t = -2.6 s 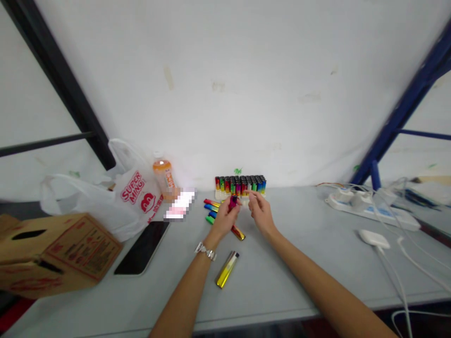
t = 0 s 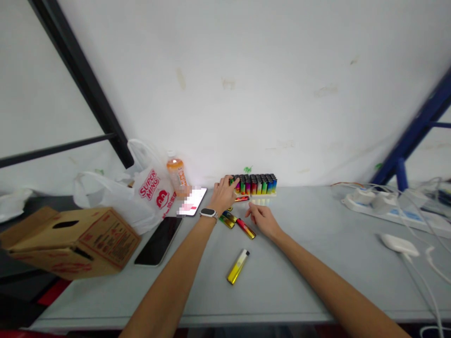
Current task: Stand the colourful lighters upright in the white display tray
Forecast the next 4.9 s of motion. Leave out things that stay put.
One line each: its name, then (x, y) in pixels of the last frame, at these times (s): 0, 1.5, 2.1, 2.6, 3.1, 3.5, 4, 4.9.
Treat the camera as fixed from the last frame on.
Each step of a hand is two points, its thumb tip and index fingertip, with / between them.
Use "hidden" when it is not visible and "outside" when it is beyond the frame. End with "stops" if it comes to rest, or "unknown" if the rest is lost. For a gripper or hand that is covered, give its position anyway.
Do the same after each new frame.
red and gold lighter: (242, 198) (233, 205) (233, 204) (223, 186) (228, 184) stops
left hand: (233, 192)/(239, 181) (229, 195)/(234, 211) (230, 192)/(242, 204) (226, 182)/(225, 180) (228, 181)/(230, 178) (227, 181)/(231, 177) (226, 179)/(230, 177) (218, 183)/(228, 176)

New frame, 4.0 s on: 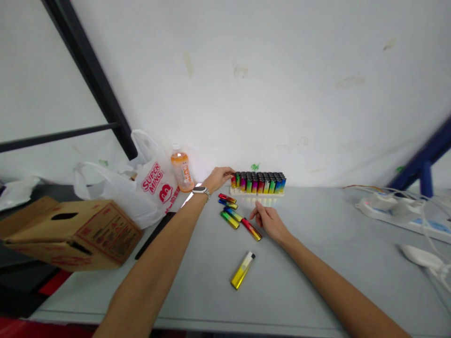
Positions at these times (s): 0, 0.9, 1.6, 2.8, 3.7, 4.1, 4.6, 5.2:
red and gold lighter: (227, 198) (227, 198) (232, 201) (257, 202) (254, 209) (241, 199) (237, 182) (235, 182)
blue and gold lighter: (228, 203) (228, 203) (228, 203) (228, 203) (226, 207) (228, 205) (221, 199) (218, 195)
left hand: (233, 176)/(236, 174) (224, 180)/(234, 173) (238, 199)/(221, 197) (248, 206)/(247, 203) (232, 207)/(230, 202) (229, 207)/(228, 202) (227, 202)/(228, 198) (228, 193)/(231, 201)
right hand: (256, 202)/(250, 221) (256, 202)/(251, 221) (256, 203)/(250, 222) (254, 199)/(253, 200) (254, 198)/(253, 213) (240, 197)/(240, 199) (235, 178)/(233, 177) (234, 177)/(233, 177)

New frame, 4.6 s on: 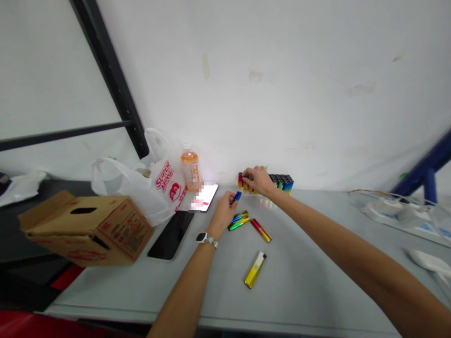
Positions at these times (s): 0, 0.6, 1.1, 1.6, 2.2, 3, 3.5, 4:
blue and gold lighter: (235, 198) (236, 194) (238, 201) (240, 200) (242, 185) (244, 180) stops
red and gold lighter: (261, 230) (261, 230) (261, 230) (261, 230) (261, 230) (261, 230) (259, 228) (251, 214)
left hand: (237, 201)/(238, 198) (240, 192)/(243, 201) (246, 196)/(241, 210) (245, 197)/(243, 210) (247, 185)/(247, 185) (244, 180)/(246, 175) (238, 186)/(244, 173) (256, 201)/(255, 204)
right hand: (245, 179)/(242, 178) (243, 178)/(242, 178) (247, 182)/(245, 175) (261, 204)/(257, 202) (258, 206)/(256, 209) (257, 207)/(256, 212) (258, 226)/(262, 226) (250, 211)/(252, 215)

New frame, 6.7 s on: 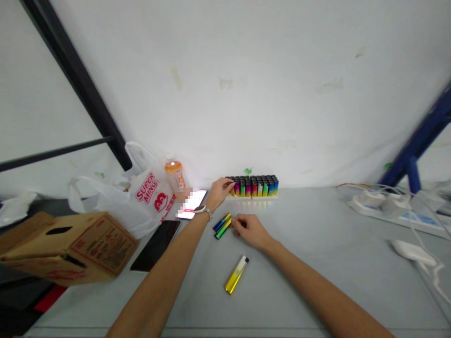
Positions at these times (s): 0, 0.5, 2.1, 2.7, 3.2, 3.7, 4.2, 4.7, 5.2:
blue and gold lighter: (222, 222) (222, 222) hidden (215, 208) (216, 198) (227, 187) stops
yellow and silver lighter: (237, 275) (237, 275) (237, 275) (237, 275) (237, 275) (237, 275) (237, 275) (237, 275) (236, 246)
left hand: (235, 185)/(236, 183) (225, 190)/(232, 182) unknown
right hand: (232, 221)/(233, 231) (233, 221)/(234, 231) (233, 219)/(234, 230) (231, 220)/(234, 232) (231, 221)/(233, 232) (232, 221)/(233, 232) (231, 221)/(234, 232) (230, 222)/(231, 225) (229, 225)/(230, 220)

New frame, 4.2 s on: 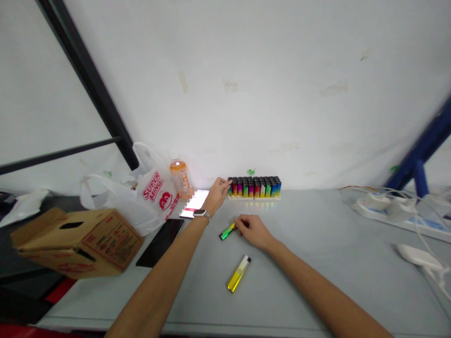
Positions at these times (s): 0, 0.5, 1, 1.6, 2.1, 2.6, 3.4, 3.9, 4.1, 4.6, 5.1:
green and gold lighter: (228, 231) (228, 231) (230, 222) (235, 207) (237, 227) (236, 219) (225, 208) (224, 209) (225, 209) (226, 210) (239, 211)
yellow and silver lighter: (239, 274) (239, 274) (239, 246) (235, 231) stops
left hand: (230, 186)/(234, 183) (228, 191)/(231, 181) (224, 203)/(226, 198) (233, 212)/(237, 208) (228, 211)/(228, 215) (235, 223)/(233, 219) (222, 197)/(223, 199) (229, 207)/(230, 216) (229, 208)/(232, 212) (231, 206)/(225, 194) (233, 207)/(230, 196)
right hand: (234, 221)/(237, 232) (233, 222)/(234, 225) (232, 224)/(233, 220) (248, 200)/(248, 206) (239, 216)/(240, 215) (239, 212)/(245, 215) (239, 212)/(239, 207) (238, 212)/(238, 214) (239, 212)/(239, 216) (238, 212)/(239, 217) (234, 210)/(236, 207)

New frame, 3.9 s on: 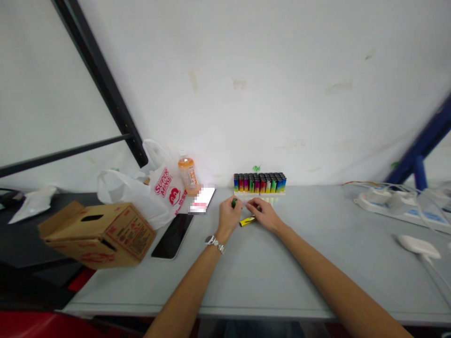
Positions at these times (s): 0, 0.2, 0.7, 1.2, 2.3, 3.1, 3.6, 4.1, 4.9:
green and gold lighter: (234, 203) (234, 202) (236, 203) (248, 204) (246, 187) stops
yellow and silver lighter: (248, 221) (248, 221) (248, 221) (248, 221) (244, 214) (235, 202) (237, 202) (234, 203) (233, 202)
left hand: (239, 201)/(240, 209) (239, 201)/(242, 205) (240, 199)/(234, 189) (244, 200)/(239, 191) (245, 216)/(244, 214) (241, 204)/(239, 207) (244, 200)/(241, 211) (241, 199)/(234, 214) (240, 197)/(238, 212)
right hand: (247, 205)/(247, 208) (247, 205)/(247, 209) (247, 205)/(248, 210) (245, 203)/(245, 200) (244, 183)/(243, 182) (245, 183)/(245, 183) (250, 201)/(248, 196) (248, 204)/(246, 208) (246, 206)/(244, 213)

